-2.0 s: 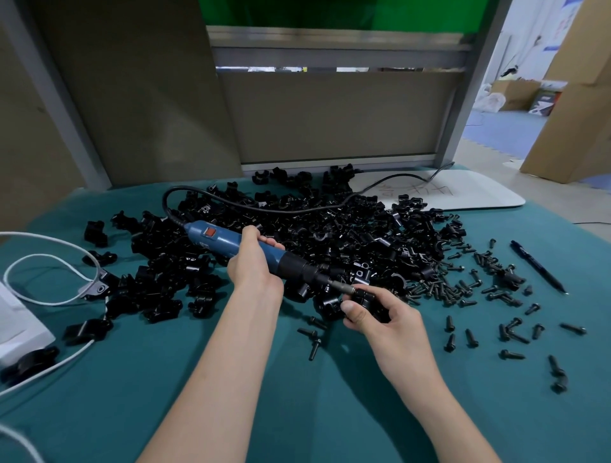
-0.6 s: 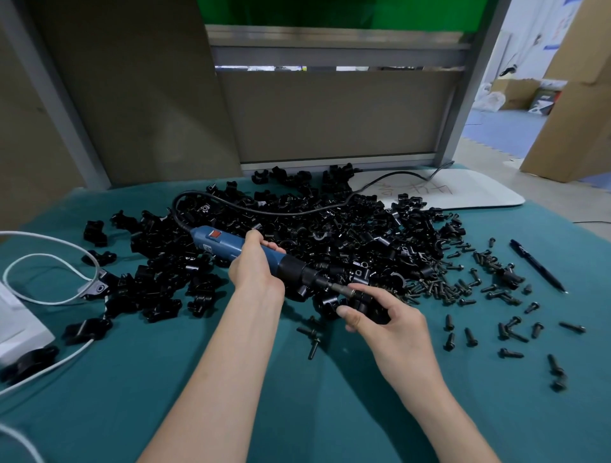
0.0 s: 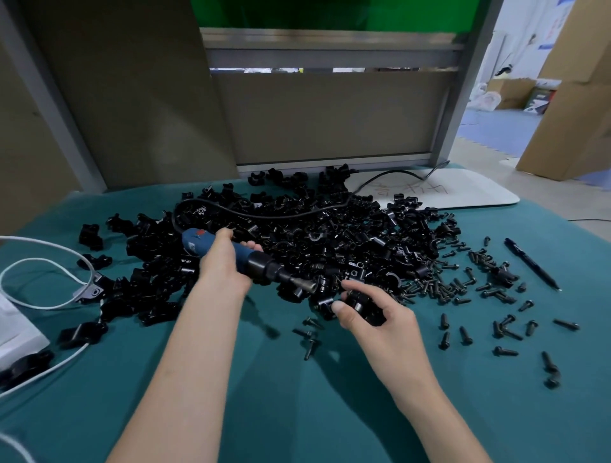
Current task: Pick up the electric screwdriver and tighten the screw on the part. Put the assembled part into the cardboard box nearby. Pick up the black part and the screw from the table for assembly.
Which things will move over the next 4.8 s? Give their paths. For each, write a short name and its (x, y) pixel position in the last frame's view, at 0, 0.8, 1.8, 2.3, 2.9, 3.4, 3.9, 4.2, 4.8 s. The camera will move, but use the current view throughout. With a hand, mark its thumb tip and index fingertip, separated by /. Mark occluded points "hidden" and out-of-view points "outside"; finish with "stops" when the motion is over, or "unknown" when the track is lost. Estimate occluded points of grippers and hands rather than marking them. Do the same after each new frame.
blue electric screwdriver: (243, 258) (266, 270) (236, 280) stops
assembled black clamp: (364, 305) (384, 286) (398, 277) (408, 281) outside hidden hidden hidden hidden
left hand: (239, 229)/(241, 239) (264, 233)/(242, 229) (379, 272)/(379, 264) (396, 287)/(395, 278) outside outside (387, 356)/(362, 316) (372, 300)/(343, 260) (362, 298)/(352, 280)
right hand: (332, 304)/(339, 282) (411, 270)/(380, 266) (435, 272)/(395, 259) (442, 271)/(384, 261) outside outside (434, 329)/(439, 292) (388, 297)/(404, 263) (398, 279)/(392, 272)

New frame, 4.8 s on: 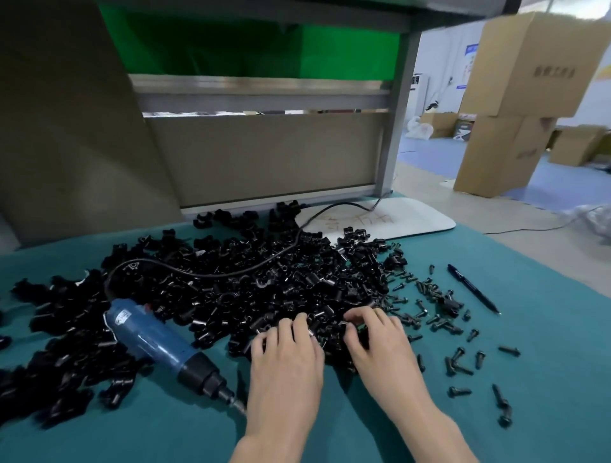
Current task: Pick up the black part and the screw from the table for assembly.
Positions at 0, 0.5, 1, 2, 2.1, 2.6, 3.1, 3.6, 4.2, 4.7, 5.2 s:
small black clamp piece: hidden hidden (38, 369) outside outside (77, 357) (212, 370) (203, 375) (219, 385) (236, 402) (236, 412)
black clamp body: hidden hidden hidden hidden hidden (245, 365) (279, 389) (284, 384) (256, 403) (249, 408) (249, 412)
left hand: (314, 350)/(303, 329) (316, 327)/(312, 301) (20, 386)/(67, 377) outside outside (64, 378)/(81, 342) (210, 400)/(230, 383) (202, 406)/(203, 362) (220, 401)/(219, 367) (242, 421)/(244, 382) (250, 432)/(244, 394)
right hand: (349, 324)/(343, 316) (346, 333)/(339, 312) (165, 389)/(151, 351) (60, 321)/(66, 303) (54, 315)/(62, 302) (239, 332)/(228, 356) (278, 359)/(255, 357) (294, 351)/(260, 357) (263, 392)/(250, 367) (233, 421)/(239, 380) (258, 419)/(243, 388)

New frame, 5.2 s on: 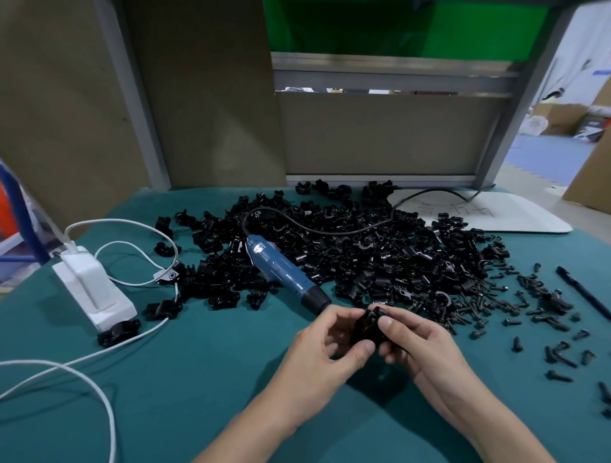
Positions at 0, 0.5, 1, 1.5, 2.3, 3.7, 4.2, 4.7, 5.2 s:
small black clamp piece: (363, 326) (362, 322) (363, 319) (386, 307) (438, 299) hidden hidden (446, 309) (394, 321)
black clamp body: (373, 327) (373, 325) (373, 321) (396, 311) (444, 303) hidden hidden (456, 315) (408, 326)
dark screw: hidden hidden hidden hidden hidden hidden hidden (468, 242) (379, 304)
left hand: (373, 342)/(369, 314) (372, 342)/(370, 309) (376, 338)/(369, 308) (378, 339)/(362, 296) (369, 302)/(374, 274) (522, 309)/(507, 281) (505, 315)/(518, 299) (460, 237)/(481, 227) (373, 309)/(380, 295)
right hand: (384, 332)/(367, 311) (383, 332)/(363, 308) (359, 312)/(354, 300) (397, 304)/(380, 290) (449, 289)/(438, 284) unknown

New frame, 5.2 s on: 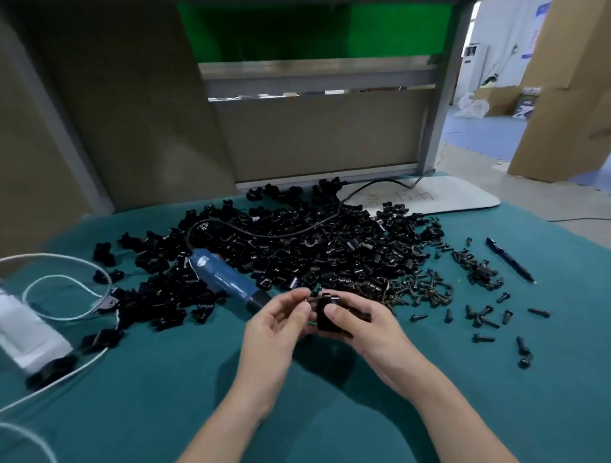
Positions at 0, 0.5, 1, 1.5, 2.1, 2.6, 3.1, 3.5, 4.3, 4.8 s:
small black clamp piece: (326, 313) (319, 319) (317, 323) (320, 322) (321, 323) (320, 323) (319, 321) (320, 321) (318, 322) (331, 310)
left hand: (307, 305)/(311, 291) (305, 301)/(311, 315) (303, 297)/(308, 324) (307, 303)/(311, 305) (310, 307)/(316, 316) (311, 312)/(312, 307) (305, 302)/(310, 310) (308, 306)/(312, 308) (304, 302)/(311, 312) (258, 287)/(252, 283)
right hand: (326, 301)/(314, 290) (315, 312)/(308, 297) (316, 316)/(304, 299) (319, 313)/(310, 299) (318, 316)/(310, 301) (317, 317)/(309, 300) (317, 317)/(309, 299) (316, 317)/(309, 299) (315, 318)/(307, 299) (328, 302)/(322, 288)

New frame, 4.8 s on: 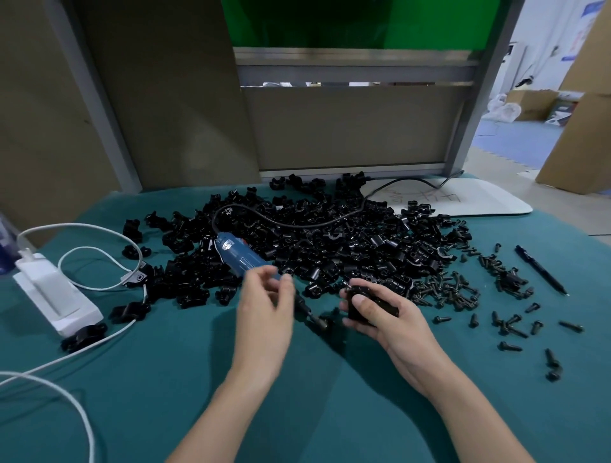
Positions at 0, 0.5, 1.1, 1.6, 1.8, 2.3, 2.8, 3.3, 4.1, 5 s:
small black clamp piece: (357, 304) (394, 280) (399, 287) (368, 300) (367, 301) (367, 302) (365, 305) (364, 305) (364, 304) (359, 308)
black clamp body: (371, 305) (403, 285) (409, 292) (378, 305) (377, 306) (376, 308) stops
left hand: (286, 274)/(279, 270) (322, 274)/(318, 271) (361, 297)/(363, 300) (353, 308)/(357, 300) (353, 309)/(355, 302) (353, 308)/(354, 303) (357, 309)/(357, 317) (354, 311)/(356, 311) (354, 309)/(356, 323) (347, 311)/(348, 335)
right hand: (356, 295)/(348, 281) (405, 271)/(390, 261) (412, 275)/(392, 268) (374, 288)/(359, 282) (373, 288)/(358, 283) (372, 289)/(357, 284) (369, 291)/(353, 286) (369, 292)/(352, 286) (366, 294)/(352, 284) (363, 301)/(349, 285)

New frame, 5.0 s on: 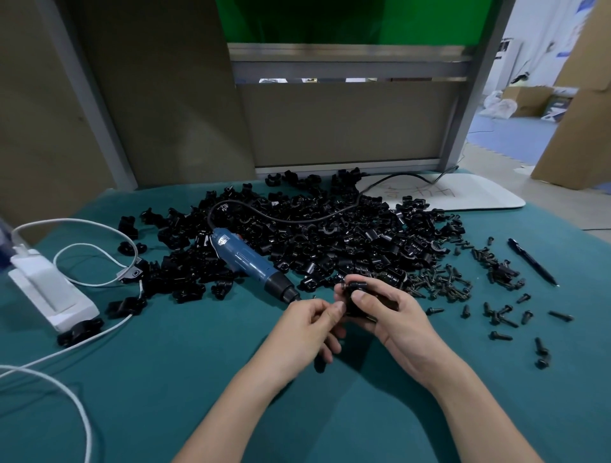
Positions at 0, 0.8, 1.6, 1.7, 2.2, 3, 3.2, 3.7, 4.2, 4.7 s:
dark screw: hidden (311, 269) (331, 291) (333, 293) (345, 307) (342, 308) (341, 308) hidden hidden hidden
left hand: (341, 303)/(342, 326) (314, 275)/(319, 298) (345, 303)/(345, 317) (345, 301)/(338, 326) (348, 307)/(351, 299) (345, 305)/(343, 317) (344, 313)/(342, 316) (341, 317)/(342, 315) (340, 312)/(342, 323) (345, 306)/(344, 312)

